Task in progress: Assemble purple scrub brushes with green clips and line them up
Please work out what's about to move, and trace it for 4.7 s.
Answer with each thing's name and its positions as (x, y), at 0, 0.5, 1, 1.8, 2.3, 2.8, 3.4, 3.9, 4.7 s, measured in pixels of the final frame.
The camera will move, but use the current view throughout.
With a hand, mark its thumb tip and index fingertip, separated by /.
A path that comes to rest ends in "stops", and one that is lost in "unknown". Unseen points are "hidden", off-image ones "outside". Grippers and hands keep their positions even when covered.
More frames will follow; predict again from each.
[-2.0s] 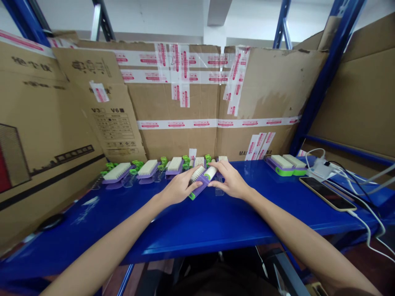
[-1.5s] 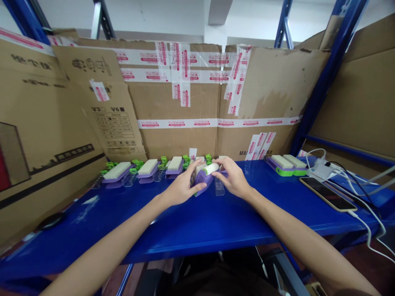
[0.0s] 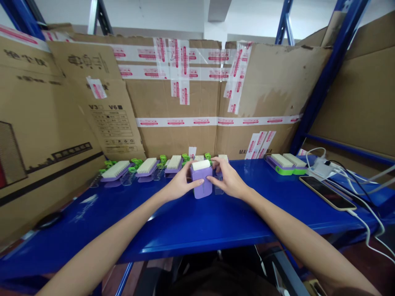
purple scrub brush with white bristles: (202, 181) (201, 182) (202, 181) (204, 179) (203, 181) (206, 185) (208, 188) stops
small white roller with green ends: (201, 164) (200, 165) (201, 164) (209, 166) (210, 166) (210, 166) (209, 169) stops
left hand: (204, 181)/(201, 163) (198, 169)/(196, 159) (191, 162)/(203, 168) (200, 171)/(202, 164) (201, 173)/(203, 163) (204, 176)/(204, 171) (201, 172)/(202, 173) (201, 173)/(204, 172) (208, 194)/(209, 174)
right hand: (208, 177)/(209, 161) (206, 181)/(206, 161) (205, 181)/(206, 162) (202, 189)/(211, 156) (203, 185)/(210, 155) (205, 182)/(210, 155) (206, 180)/(209, 157) (207, 180)/(203, 160) (211, 180)/(204, 162)

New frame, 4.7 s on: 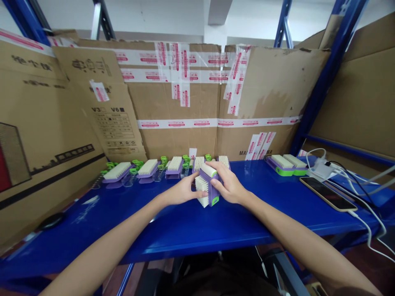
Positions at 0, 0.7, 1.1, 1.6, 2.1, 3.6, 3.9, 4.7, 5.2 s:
small white roller with green ends: (209, 170) (215, 173) (215, 172) (213, 174) (211, 177) (209, 183) (208, 181) (209, 177) (209, 175)
left hand: (209, 194)/(209, 175) (209, 191)/(205, 171) (210, 195)/(205, 170) (212, 196)/(212, 176) (213, 197)/(212, 179) (211, 193)/(209, 189) (212, 193)/(208, 185) (216, 192)/(200, 184) (214, 192)/(199, 177)
right hand: (211, 181)/(204, 162) (210, 175)/(207, 162) (209, 175)/(211, 175) (209, 180)/(208, 176) (207, 184)/(206, 179) (205, 188)/(201, 182) (201, 189)/(202, 181) (200, 184)/(203, 178) (203, 181)/(203, 172)

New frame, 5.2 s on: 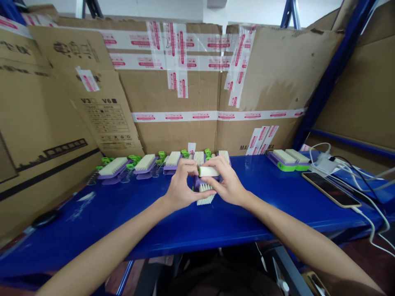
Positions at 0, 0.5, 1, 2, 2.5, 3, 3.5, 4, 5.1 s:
purple scrub brush with white bristles: (206, 192) (207, 186) (207, 183) (196, 180) (196, 178) (195, 177) (195, 177) (195, 179) (196, 181)
small white roller with green ends: (209, 171) (208, 174) (222, 163) (210, 172) (209, 173) (209, 180) (209, 183) (209, 183) hidden
green clip with metal spring: hidden hidden (207, 174) (194, 165) (194, 163) (194, 162) (194, 163) (196, 164) (196, 166)
left hand: (214, 189)/(198, 174) (214, 198)/(205, 168) (213, 194)/(207, 170) (199, 168)/(194, 159) (200, 169)/(194, 160) (197, 165)/(195, 161) (193, 162)/(192, 158) (192, 159)/(192, 159) (191, 158)/(192, 162)
right hand: (202, 178)/(203, 168) (203, 182)/(202, 171) (215, 168)/(214, 154) (204, 176)/(205, 168) (205, 178)/(205, 171) (204, 183)/(206, 177) (205, 188)/(207, 179) (205, 191)/(206, 178) (217, 180)/(218, 175)

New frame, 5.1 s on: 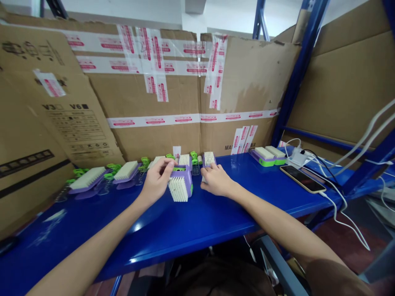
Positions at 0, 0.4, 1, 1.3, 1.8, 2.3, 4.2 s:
left hand: (174, 162)/(176, 166) (172, 161)/(174, 168) (170, 160)/(174, 168) (170, 160)/(174, 168) (173, 162)/(176, 167) (182, 174)/(180, 161) unknown
right hand: (203, 182)/(203, 176) (205, 180)/(204, 173) (198, 189)/(197, 181) (194, 187)/(194, 181) (185, 190)/(186, 170) (188, 184)/(194, 179) (190, 176)/(190, 161)

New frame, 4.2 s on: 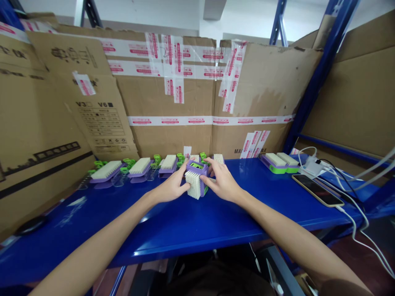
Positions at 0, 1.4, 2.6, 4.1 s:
purple scrub brush with white bristles: (196, 180) (192, 162) (187, 169) (183, 167)
green clip with metal spring: (197, 165) hidden hidden (201, 179)
right hand: (201, 177)/(202, 161) (206, 167)/(218, 172) (202, 166)/(197, 175) (202, 167)/(202, 178)

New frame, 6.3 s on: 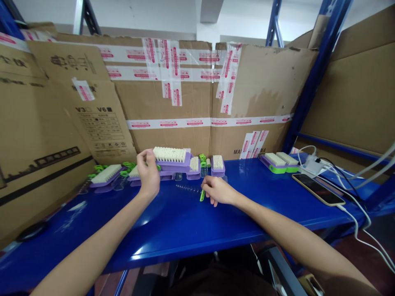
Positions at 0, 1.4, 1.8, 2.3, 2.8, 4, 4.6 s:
purple scrub brush with white bristles: (171, 159) (173, 161) (173, 162) (174, 161) (175, 162) (188, 175) (186, 175)
left hand: (149, 151)/(152, 153) (156, 153)/(155, 152) (156, 153)/(155, 152) (156, 153)/(156, 152) (157, 153)/(157, 152) (176, 157)/(177, 159) (174, 163)/(173, 158)
right hand: (202, 187)/(203, 190) (205, 189)/(204, 192) (205, 189)/(204, 192) (205, 190)/(204, 192) (204, 188)/(203, 187) (193, 191)/(199, 169) (194, 193)/(196, 170)

